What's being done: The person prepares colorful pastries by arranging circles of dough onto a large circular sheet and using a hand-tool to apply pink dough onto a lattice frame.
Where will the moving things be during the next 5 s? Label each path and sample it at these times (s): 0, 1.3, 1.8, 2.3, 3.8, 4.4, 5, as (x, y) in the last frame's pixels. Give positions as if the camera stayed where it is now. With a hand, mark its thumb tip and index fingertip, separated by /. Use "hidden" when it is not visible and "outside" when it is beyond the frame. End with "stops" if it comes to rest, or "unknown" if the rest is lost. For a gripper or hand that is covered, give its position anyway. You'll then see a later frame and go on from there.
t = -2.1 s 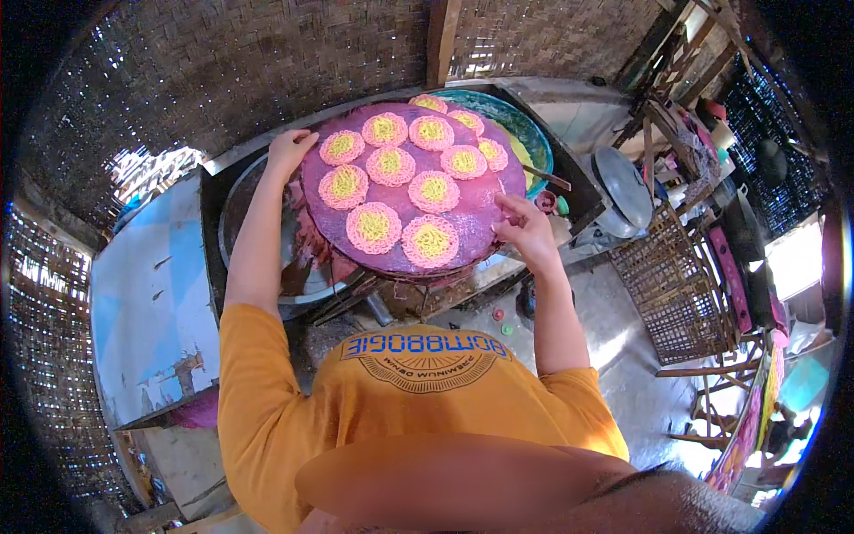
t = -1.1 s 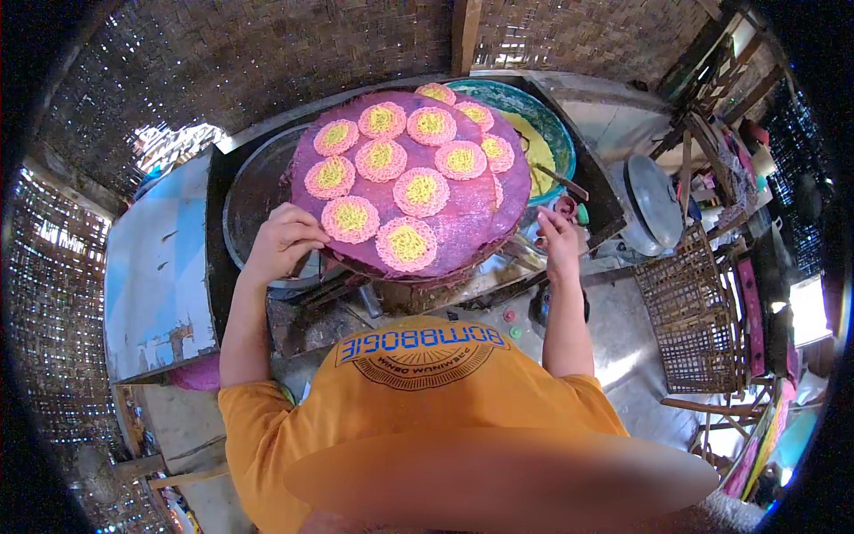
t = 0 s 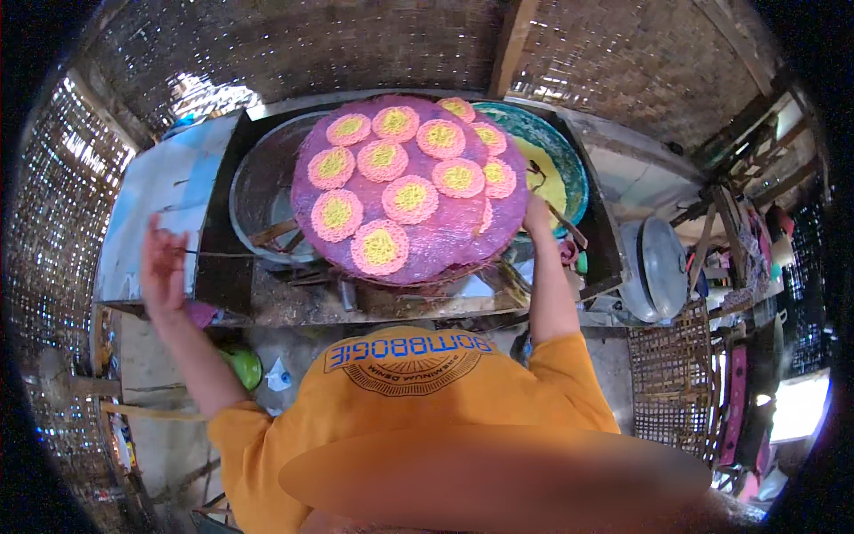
stack of round purple-lined trays with pink and yellow pastries: (408, 190) (422, 188) (509, 237) (715, 493) (700, 435) (706, 465) (711, 469)
left hand: (151, 237)/(160, 215) (220, 26)/(243, 15) unknown
right hand: (511, 201)/(516, 197) (557, 69)/(561, 74) (771, 162)/(758, 154) unknown

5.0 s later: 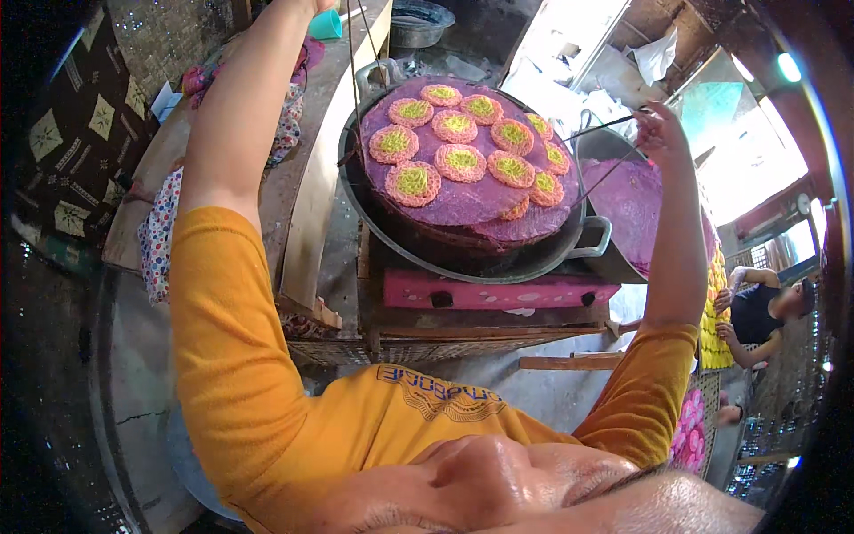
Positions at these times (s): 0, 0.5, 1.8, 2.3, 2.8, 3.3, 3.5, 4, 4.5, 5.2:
stack of round purple-lined trays with pink and yellow pastries: (467, 163) (487, 162) (487, 162) (487, 162) (487, 162) hidden hidden hidden hidden hidden
large metal lid with red handle: (270, 156) (270, 156) (270, 156) (217, 444) (162, 444) (277, 152) (465, 92) (481, 146) (483, 161) (560, 181)
left hand: outside (508, 8)/outside (277, 525)/(278, 527) outside outside (276, 487)/(278, 485) (273, 470)/(275, 468) (286, 483)/(288, 480) (287, 472)/(288, 470) (314, 493)/(297, 491)
right hand: (649, 101)/(643, 103) (578, 104)/(576, 89) (238, 457)/(235, 440) (182, 424)/(188, 422) (114, 444)/(121, 442) unknown

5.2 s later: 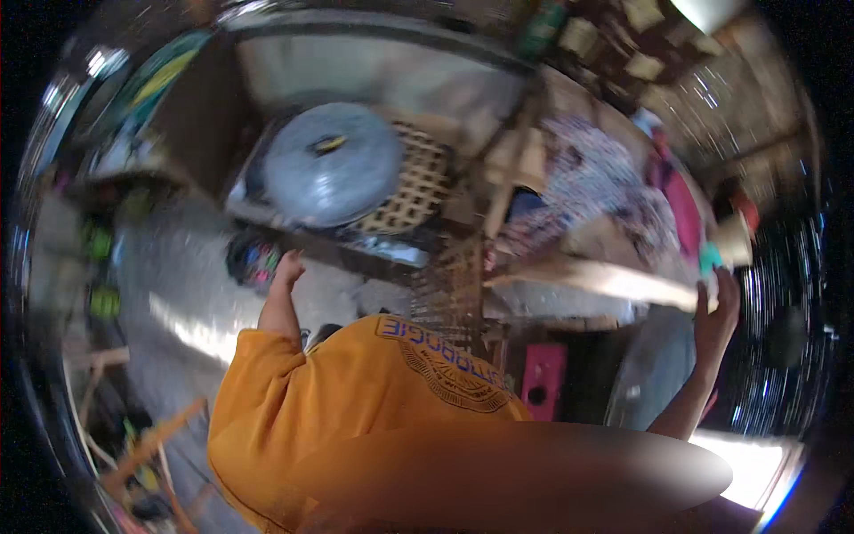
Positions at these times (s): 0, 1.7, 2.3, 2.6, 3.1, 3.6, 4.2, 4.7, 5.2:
round bamboo lattice tray: hidden hidden hidden hidden hidden (118, 226) (32, 200) (95, 110) (97, 112)
left hand: (305, 268)/(301, 252) (155, 453)/(156, 457) (84, 380)/(85, 385) (61, 324)/(64, 326) (64, 290)/(64, 290) (52, 212)/(55, 215) (55, 206)/(54, 213) (29, 211)/(33, 207) unknown
right hand: (704, 283)/(716, 267) (130, 278)/(134, 272) (151, 229)/(164, 231) (155, 211)/(159, 223) (149, 206)/(150, 209) (129, 259)/(136, 260) (29, 217)/(32, 209) (97, 132)/(104, 127) (84, 156)/(82, 162)

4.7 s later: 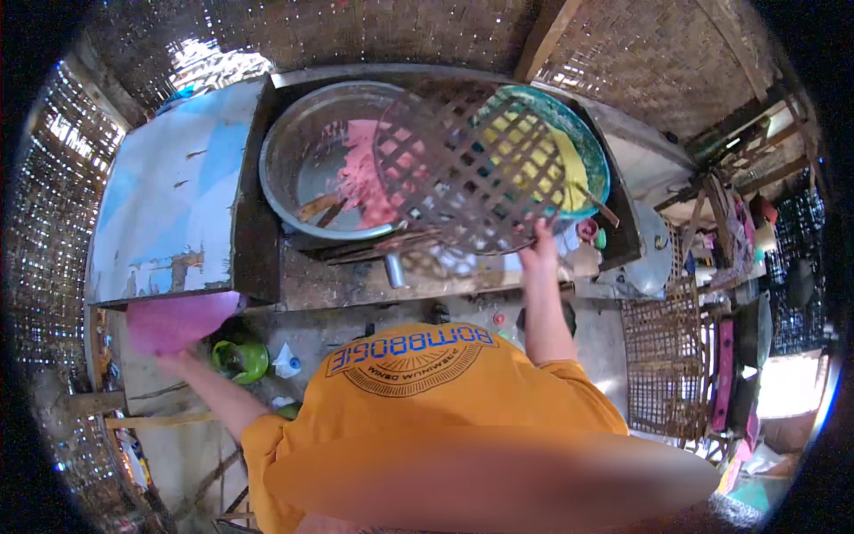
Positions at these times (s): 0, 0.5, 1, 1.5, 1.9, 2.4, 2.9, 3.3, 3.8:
round bamboo lattice tray: (468, 170) (452, 171) (452, 171) (452, 171) (452, 171) (452, 171) (452, 171) (448, 174) (460, 179)
round pink-purple plastic sheet: (181, 320) (162, 209) (397, 163) (451, 171) (450, 171) (450, 171) (450, 171) (450, 171) (462, 176)
white ring mold: hidden hidden hidden hidden hidden (454, 264) (475, 212) (481, 208) (481, 208)
wooden press handle with metal cylinder: (391, 256) (391, 256) (391, 256) (391, 256) (384, 263) (358, 287) (326, 322) (309, 301) (269, 315)
wooden press handle with white plunger: (383, 246) (383, 246) (383, 246) (383, 246) (367, 256) (360, 272) (329, 305) (313, 288) (297, 337)
left hand: (149, 354)/(151, 342) (137, 244)/(110, 230) (316, 84)/(341, 70) (357, 208)/(360, 211) (397, 276)/(379, 277) (370, 298)/(364, 302) (335, 338)/(328, 333) (316, 320)/(308, 311) (288, 272)/(284, 270)
right hand: (541, 219)/(543, 212) (511, 250)/(506, 259) (558, 182)/(508, 174) (512, 182)/(522, 161) (473, 272)/(471, 268) (471, 283)/(467, 276) (494, 239)/(489, 234) (486, 251)/(487, 237) (510, 256)/(513, 241)

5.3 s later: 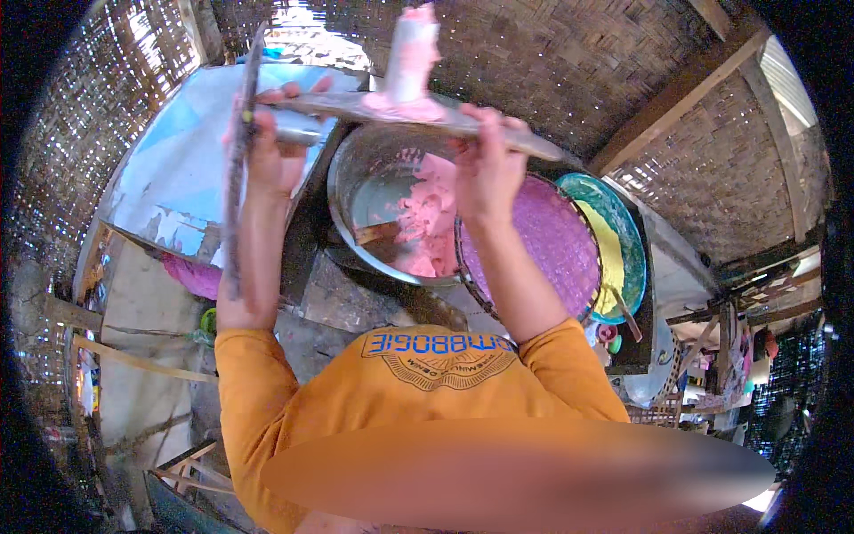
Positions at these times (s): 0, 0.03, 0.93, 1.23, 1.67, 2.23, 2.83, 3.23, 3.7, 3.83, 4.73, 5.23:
wooden press handle with metal cylinder: (246, 140) (233, 140) (211, 147) (208, 150) (200, 144) (195, 158) (324, 218) (368, 267) (332, 243) (353, 244) (317, 207) (360, 233)
wooden press handle with white plunger: (404, 107) (381, 110) (317, 103) (317, 106) (311, 102) (301, 123) (344, 264) (350, 276) (356, 287) (376, 281) (353, 266) (379, 258)
narrow dough spatula: hidden hidden (443, 192) (435, 191) (421, 196) (406, 173) (508, 193) (505, 240) (570, 215) (545, 231) (495, 182) (463, 220)
left hand: (256, 115)/(283, 96) (237, 121)/(265, 99) (216, 129)/(233, 118) (212, 133)/(231, 122) (199, 138)/(222, 122) (219, 131)/(215, 124) (340, 204)/(333, 179) (377, 252)/(366, 212) (340, 228)/(328, 207) (359, 224)/(346, 199) (337, 201)/(344, 183) (364, 213)/(353, 187)
right hand: (484, 122)/(494, 117) (452, 128)/(459, 120) (436, 208)/(441, 200) (432, 206)/(434, 209) (414, 211)/(417, 209) (409, 187)/(404, 190) (547, 230)/(518, 225) (480, 209)/(473, 187) (544, 192)/(552, 165) (529, 197)/(533, 172) (504, 183)/(509, 156) (449, 203)/(444, 183)

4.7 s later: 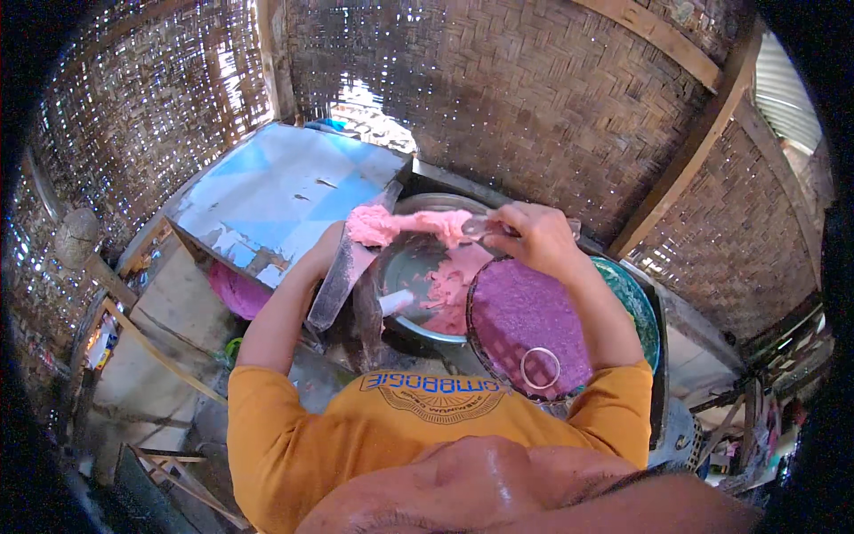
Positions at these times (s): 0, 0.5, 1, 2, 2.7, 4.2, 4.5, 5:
wooden press handle with metal cylinder: (352, 254) (381, 275) (377, 243) (352, 238) (275, 219) (575, 342) (599, 365) (568, 362)
wooden press handle with white plunger: (374, 310) (394, 301) (392, 288) (378, 300) (379, 314) (630, 358) (659, 359) (606, 358)
narrow dough spatula: (470, 226) (437, 242) (452, 185) (431, 222) hidden hidden hidden hidden
left hand: (370, 254)/(378, 241) (388, 263)/(383, 242) (375, 235)/(377, 218) (384, 223)/(384, 205) (291, 245)/(302, 212) (581, 292)/(622, 253) (617, 277)/(669, 218) (556, 256)/(579, 261)
right hand: (496, 242)/(500, 220) (447, 252)/(445, 236) (468, 225)/(471, 210) (450, 246)/(456, 231) (449, 285)/(369, 312) (636, 413)/(580, 375) (654, 407)/(588, 394) (629, 395)/(586, 397)

